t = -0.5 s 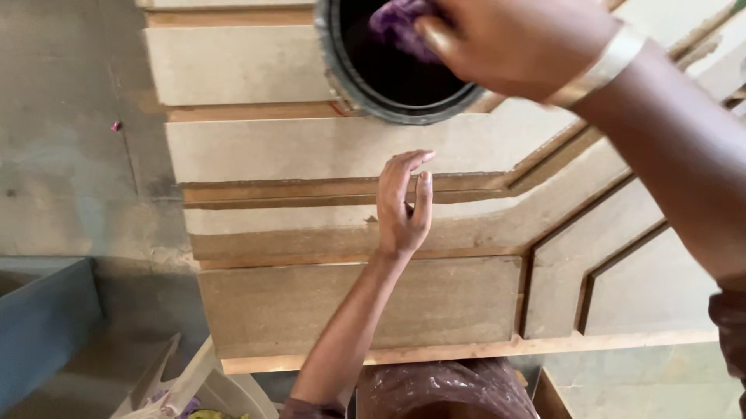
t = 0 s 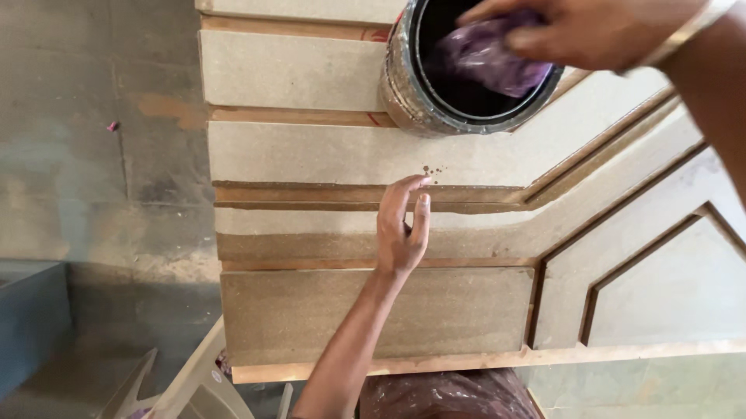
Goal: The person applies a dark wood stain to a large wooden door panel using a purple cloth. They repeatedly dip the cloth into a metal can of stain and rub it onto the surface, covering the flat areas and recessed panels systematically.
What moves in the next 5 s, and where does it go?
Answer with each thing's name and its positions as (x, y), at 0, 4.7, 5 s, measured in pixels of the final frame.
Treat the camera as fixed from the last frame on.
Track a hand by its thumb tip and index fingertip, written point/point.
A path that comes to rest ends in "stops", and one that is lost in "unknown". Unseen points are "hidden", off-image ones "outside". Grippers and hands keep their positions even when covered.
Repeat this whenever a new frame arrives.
purple staining cloth: (492, 55) (670, 23) (733, 87)
left hand: (425, 196)/(427, 179) (653, 38)/(664, 9) (627, 44)/(635, 12)
right hand: (517, 46)/(501, 30) (678, 42)/(684, 26) (727, 90)/(730, 82)

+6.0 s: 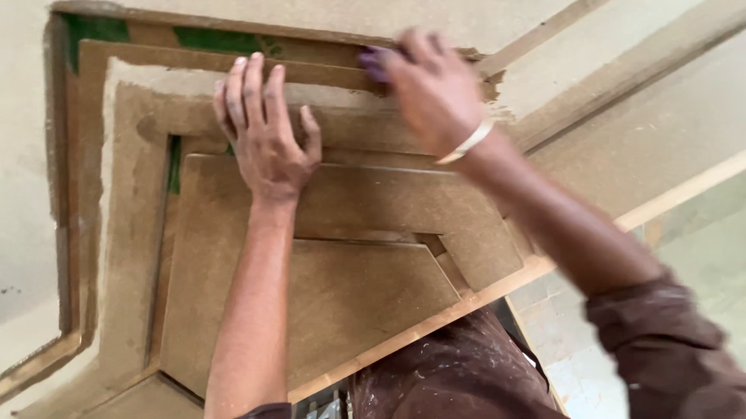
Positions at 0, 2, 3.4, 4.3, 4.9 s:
purple staining cloth: (375, 64) hidden hidden outside (473, 92)
left hand: (304, 106)/(277, 68) (530, 77)/(521, 29) (212, 246)/(165, 244) (207, 271)/(173, 262) (373, 185)/(359, 162)
right hand: (400, 75)/(397, 58) outside outside outside (469, 110)/(470, 83)

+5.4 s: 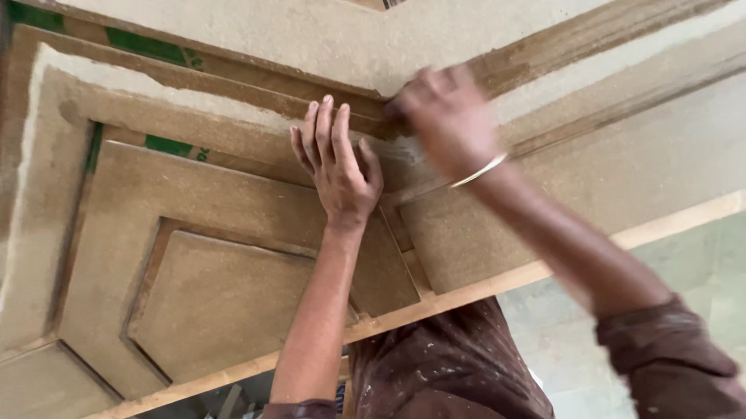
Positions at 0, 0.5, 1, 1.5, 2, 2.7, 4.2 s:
purple staining cloth: (396, 108) (657, 2) (558, 20) (474, 67) (601, 11) (530, 42) (723, 14)
left hand: (361, 137)/(342, 105) (386, 135)/(378, 102) (439, 119)/(436, 84) (438, 117)/(424, 84) (440, 116)/(429, 83) (432, 120)/(420, 83) (368, 142)/(345, 114)
right hand: (435, 114)/(409, 97) (670, 15)/(662, 3) (584, 13)/(569, 4) (510, 88)/(483, 66) (620, 17)/(605, 2) (549, 66)/(536, 33) (684, 60)/(708, 7)

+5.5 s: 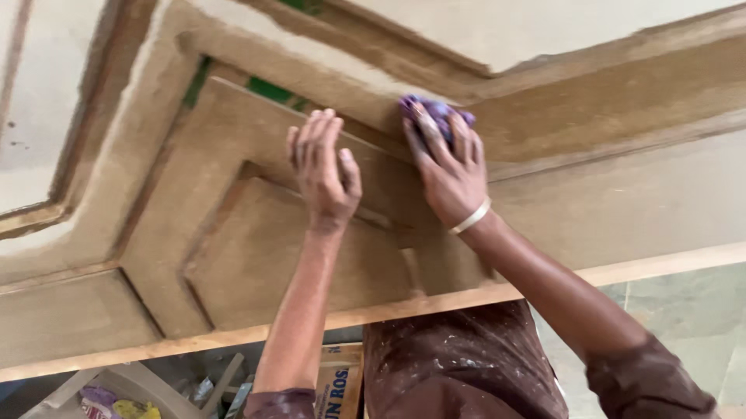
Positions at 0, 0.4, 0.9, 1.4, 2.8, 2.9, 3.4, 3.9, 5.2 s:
purple staining cloth: (435, 116) (263, 14) (547, 150) (260, 15) outside outside (546, 109) (408, 75) (368, 175)
left hand: (344, 146)/(336, 118) (240, 117)/(215, 85) (255, 109)/(230, 72) (242, 110)/(203, 73) (475, 150)/(467, 113) (482, 156)/(475, 118) (459, 148)/(456, 114) (291, 182)/(268, 156) (263, 201)/(260, 171)
right hand: (435, 161)/(415, 121) (252, 45)/(233, 3) (532, 187)/(529, 132) (262, 65)/(241, 15) outside outside (528, 158)/(531, 111) (429, 121)/(388, 81) (395, 197)/(353, 175)

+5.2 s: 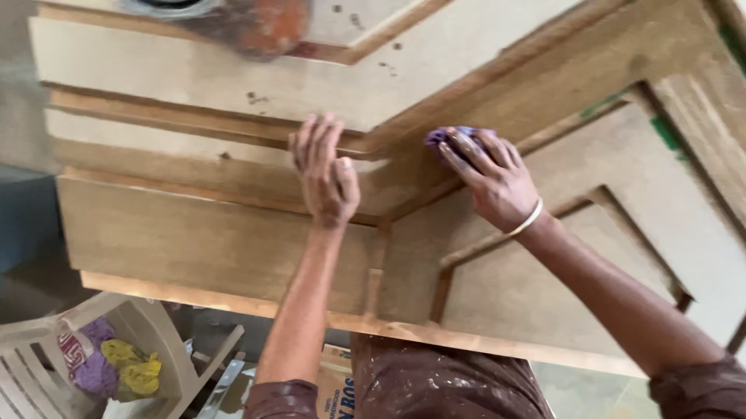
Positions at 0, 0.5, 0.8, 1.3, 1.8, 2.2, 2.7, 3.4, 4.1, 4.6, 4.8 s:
purple staining cloth: (455, 141) (242, 140) (149, 125) (367, 189) (187, 156) (541, 153) (477, 204) outside outside outside (450, 29)
metal can of wood stain: (227, 20) (227, 20) (227, 20) (227, 20) (227, 20) (227, 20) (227, 20) outside outside outside outside
left hand: (342, 148)/(339, 117) (135, 178)/(116, 149) (113, 180)/(101, 153) (105, 187)/(91, 159) (79, 195)/(61, 161) (293, 191)/(284, 157) (358, 186)/(354, 156) outside outside outside outside
right hand: (475, 169)/(443, 137) (248, 176)/(205, 140) (170, 172)/(132, 135) (369, 210)/(340, 182) (218, 195)/(173, 168) (538, 195)/(530, 150) (495, 224)/(490, 208) outside outside outside (452, 29)/(457, 9)

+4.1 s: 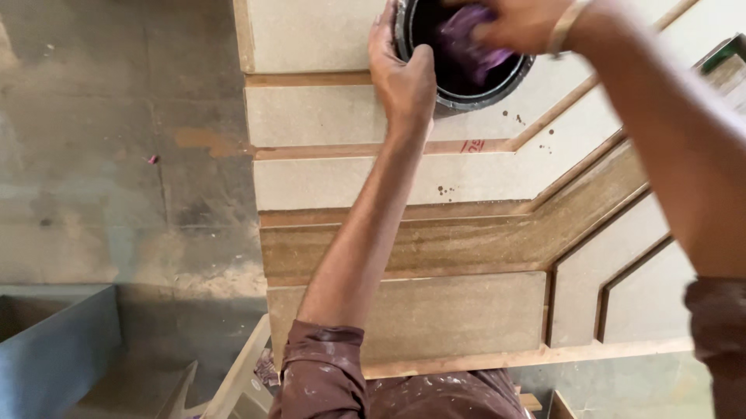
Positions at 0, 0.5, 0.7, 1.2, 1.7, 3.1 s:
purple staining cloth: (472, 41) (532, 90) (509, 146) (479, 134) (483, 136) (556, 146)
metal can of wood stain: (463, 51) (455, 67) (477, 87) stops
left hand: (421, 55)/(393, 4) (431, 35)/(393, 6) (407, 78)/(361, 37) (331, 217)/(318, 193) (316, 214)/(298, 194) (357, 202)/(329, 177)
right hand: (482, 38)/(474, 20) (578, 69)/(552, 71) (512, 146)/(511, 130) (489, 148)/(482, 127) (491, 144)/(484, 133) (566, 160)/(565, 147)

